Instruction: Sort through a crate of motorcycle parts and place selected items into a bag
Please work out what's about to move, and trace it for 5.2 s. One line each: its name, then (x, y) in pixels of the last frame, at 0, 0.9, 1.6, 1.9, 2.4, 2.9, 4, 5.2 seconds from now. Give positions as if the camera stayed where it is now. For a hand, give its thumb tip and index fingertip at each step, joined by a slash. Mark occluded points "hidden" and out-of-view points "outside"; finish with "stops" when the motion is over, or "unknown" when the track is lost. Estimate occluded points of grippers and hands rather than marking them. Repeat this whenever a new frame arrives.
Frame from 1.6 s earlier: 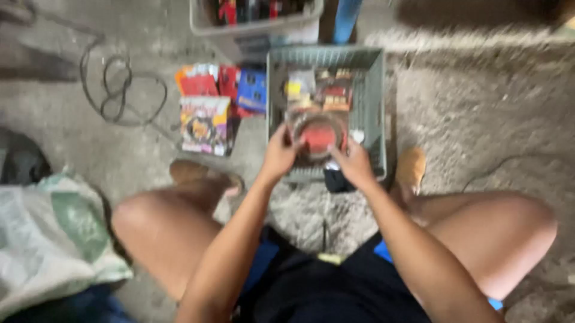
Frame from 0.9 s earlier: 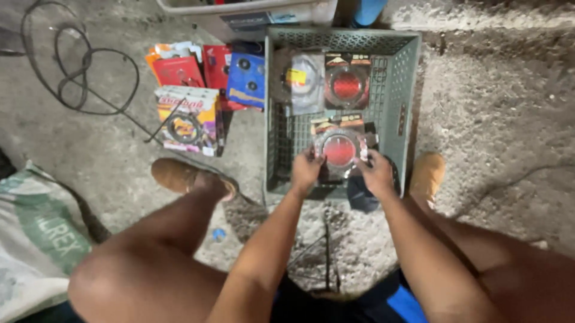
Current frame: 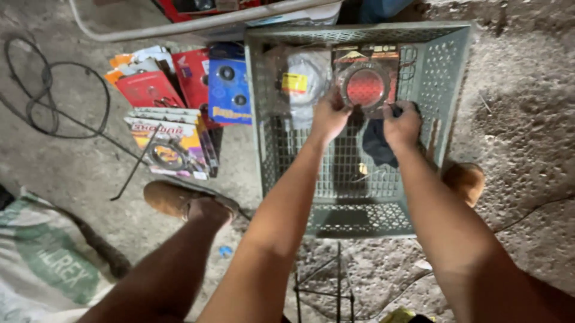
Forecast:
red packaged clutch plates: (365, 85) (353, 89) stops
black cloth: (380, 142) (308, 181) (201, 54) (218, 65) (214, 40) (209, 46) outside (261, 315)
metal display hook: hidden outside outside outside outside outside (273, 158) (322, 279)
bundle of red and black carded parts: (211, 5) (211, 5) (211, 5) (211, 5) outside outside (228, 213) (322, 266)
left hand: (357, 107)/(352, 100) (309, 189)/(307, 186) (203, 50)/(199, 19) outside outside outside outside/(55, 245) (304, 307)/(282, 252)
right hand: (386, 107)/(397, 105) (309, 190)/(322, 180) outside outside outside outside (312, 202)/(290, 208) (321, 307)/(323, 298)

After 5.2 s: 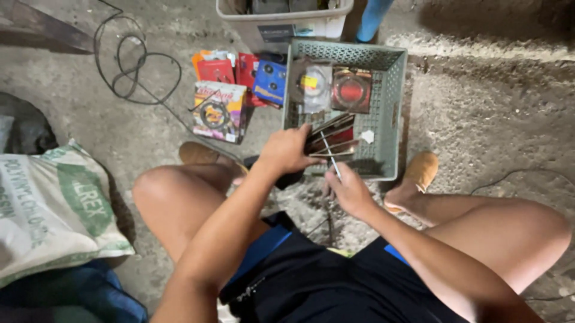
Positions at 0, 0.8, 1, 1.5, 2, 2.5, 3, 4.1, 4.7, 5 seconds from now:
black cloth: (286, 178) (274, 187) (273, 187) (254, 195) (258, 193) (260, 186) (280, 188) (302, 189) (315, 184) (315, 185)
metal display hook: (330, 153) (315, 162) (313, 164) (298, 170) (295, 166) (304, 162) (322, 163) (324, 143) (319, 140) (317, 140)
bundle of red and black carded parts: (331, 139) (317, 141) (311, 146) (292, 150) (285, 151) (291, 148) (308, 154) (324, 151) (337, 149) (327, 140)
left hand: (318, 162)/(305, 133) (305, 159)/(296, 143) (298, 157)/(292, 148) (284, 165)/(274, 158) (283, 160)/(273, 160) (279, 134)/(274, 130) (299, 133)/(296, 129) (332, 148)/(316, 144) (329, 138)/(314, 144) (326, 135)/(312, 143)
right hand: (328, 173)/(328, 179) (313, 191)/(318, 186) (312, 188)/(316, 184) (298, 196)/(303, 191) (294, 191)/(300, 184) (308, 195)/(316, 185) (335, 182)/(340, 185) (326, 159)/(334, 161) (332, 153)/(360, 140) (335, 152)/(345, 143)

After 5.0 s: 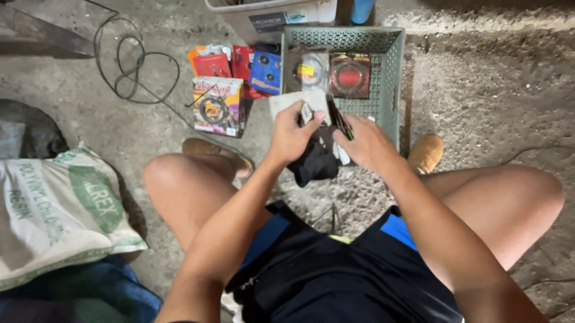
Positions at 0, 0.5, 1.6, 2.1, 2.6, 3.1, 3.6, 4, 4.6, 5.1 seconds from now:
black cloth: (315, 164) (314, 165) (308, 161) (303, 160) (295, 158) (310, 158) (313, 161) (290, 162) (305, 166) (298, 157)
metal display hook: (314, 118) (313, 119) (319, 120) (318, 121) (317, 120) (318, 122) (322, 128) (320, 124) (316, 126) (321, 124)
left hand: (324, 113)/(310, 122) (323, 113)/(309, 120) (321, 114)/(305, 119) (319, 111)/(304, 116) (306, 112)/(294, 113) (310, 115)/(297, 122) (320, 121)/(305, 126) (308, 119)/(297, 124) (293, 111)/(297, 124) (309, 126)/(299, 123)
right hand: (334, 130)/(345, 123) (334, 131)/(352, 128) (330, 137)/(343, 129) (334, 139)/(342, 135) (334, 136)/(341, 129) (336, 133)/(345, 120) (333, 138)/(337, 131) (334, 132)/(343, 126) (339, 127)/(349, 123) (344, 123)/(355, 121)

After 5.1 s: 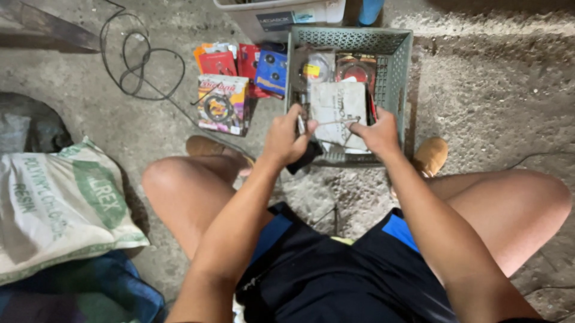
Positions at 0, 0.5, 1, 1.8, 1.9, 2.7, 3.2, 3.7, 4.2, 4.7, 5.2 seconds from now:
black cloth: (304, 156) (308, 166) (287, 170) (295, 180) (291, 177) (300, 159) (243, 132) (280, 174) (298, 163) (304, 168) (320, 163)
metal display hook: (327, 123) (325, 123) (331, 115) (335, 127) (334, 126) (320, 117) (323, 111) (332, 125) (337, 122) (344, 130) (348, 129)
bundle of red and black carded parts: (341, 113) (349, 112) (356, 110) (356, 118) (356, 117) (347, 125) (352, 129) (363, 136) (369, 131) (364, 122) (356, 130)
left hand: (314, 125)/(304, 122) (298, 109)/(301, 129) (314, 141)/(309, 108) (317, 133)/(306, 137) (324, 150)/(316, 116) (298, 105)/(288, 104) (293, 113)/(293, 100) (309, 135)/(296, 145) (312, 126)/(308, 135) (323, 135)/(312, 142) (329, 130)/(317, 135)
right hand: (350, 122)/(361, 119) (354, 119)/(367, 116) (362, 119)/(378, 115) (361, 124)/(374, 119) (363, 122)/(376, 118) (354, 128)/(366, 120) (352, 127)/(366, 121) (360, 123)/(373, 111) (369, 123)/(384, 115) (362, 133)/(375, 127) (376, 147)/(384, 137)

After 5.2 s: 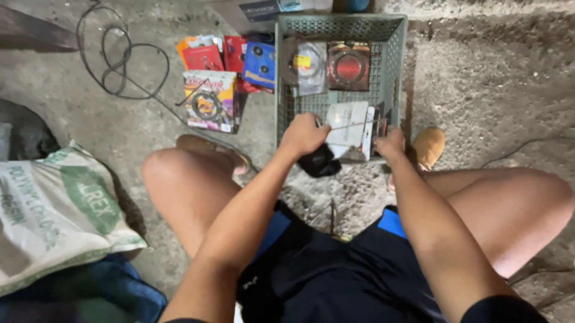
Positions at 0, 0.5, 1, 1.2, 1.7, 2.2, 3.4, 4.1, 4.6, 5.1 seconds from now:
black cloth: (319, 161) (300, 164) (293, 164) (297, 163) (309, 162) (334, 161) (327, 132) (354, 103) (338, 122) (337, 124)
metal display hook: (346, 127) (324, 123) (321, 126) (326, 123) (339, 114) (319, 78) (345, 85) (326, 122) (366, 89) (374, 78)
bundle of red and black carded parts: (354, 130) (336, 135) (311, 145) (285, 193) stops
left hand: (327, 127)/(315, 133) (311, 130)/(298, 138) (307, 128)/(293, 137) (310, 127)/(301, 129) (328, 121)/(325, 124) (298, 102)/(304, 114) (303, 110)/(306, 138) (315, 116)/(320, 128) (318, 110)/(318, 96) (304, 102)/(325, 128)
right hand: (375, 141)/(384, 131) (347, 143)/(355, 132) (341, 135)/(342, 129) (358, 111)/(357, 106) (365, 103)/(362, 105) (334, 132)/(328, 131) (320, 113)/(324, 119) (351, 88)/(361, 96) (334, 111)/(339, 118) (335, 113)/(340, 119)

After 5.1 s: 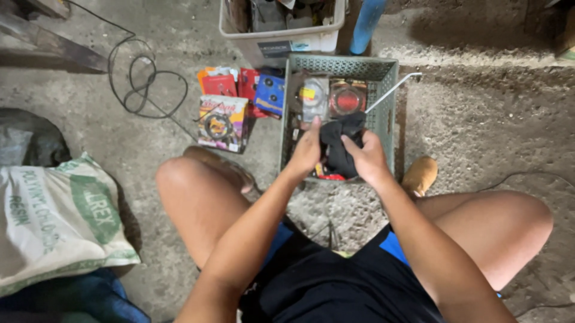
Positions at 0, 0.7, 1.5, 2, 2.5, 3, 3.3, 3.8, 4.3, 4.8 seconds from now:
black cloth: (341, 144) (333, 162) (346, 145) (358, 144) (349, 150) (354, 139) (354, 142) (353, 136) (354, 136) (358, 139)
metal display hook: (375, 105) (317, 132) (330, 122) (330, 126) (330, 128) (341, 145) (341, 149) (345, 163) (342, 161) (338, 151)
left hand: (314, 122)/(331, 146) (319, 115)/(326, 123) (323, 120)/(333, 120) (319, 127)/(327, 128) (321, 127)/(326, 122) (331, 134)/(334, 129) (331, 134)/(334, 129) (343, 148)/(333, 126) (345, 145)/(336, 126) (341, 141)/(335, 123)
right hand: (339, 133)/(344, 140) (330, 153)/(338, 155) (348, 131)/(349, 136) (371, 115)/(377, 118) (348, 123)/(356, 124) (343, 130)/(355, 129) (347, 130)/(356, 134) (344, 128)/(352, 132) (345, 129)/(352, 133) (353, 116)/(364, 117)

